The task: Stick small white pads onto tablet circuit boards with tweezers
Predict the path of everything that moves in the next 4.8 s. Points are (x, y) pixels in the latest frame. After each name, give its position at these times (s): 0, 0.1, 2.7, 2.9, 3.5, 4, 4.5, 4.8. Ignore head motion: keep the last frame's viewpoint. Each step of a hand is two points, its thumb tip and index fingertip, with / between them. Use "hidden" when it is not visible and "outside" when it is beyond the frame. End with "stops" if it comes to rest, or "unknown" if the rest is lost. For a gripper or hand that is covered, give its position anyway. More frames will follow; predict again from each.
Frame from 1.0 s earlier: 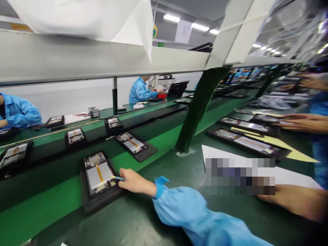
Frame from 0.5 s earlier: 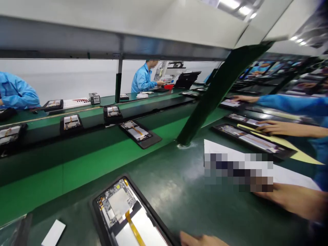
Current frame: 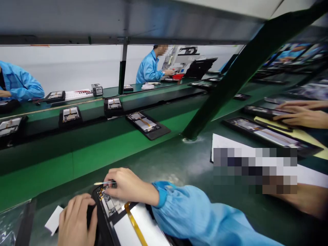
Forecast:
right hand: (108, 191)/(105, 188) (105, 192)/(103, 191) (106, 194)/(102, 195) (107, 194)/(103, 194) (105, 196)/(103, 194) (105, 193)/(103, 191) stops

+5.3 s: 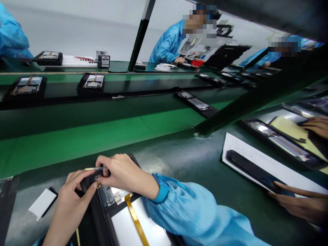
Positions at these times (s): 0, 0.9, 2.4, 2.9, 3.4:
blue tweezers with cream end: (97, 169) (105, 155) outside (119, 222) (117, 159)
small white pad sheet: (42, 203) hidden (77, 236) (73, 237) (32, 207)
left hand: (96, 181)/(96, 170) (71, 192)/(72, 172) unknown
right hand: (99, 179)/(97, 171) (99, 162)/(103, 167) outside (86, 231)/(87, 242) (106, 163)/(113, 160)

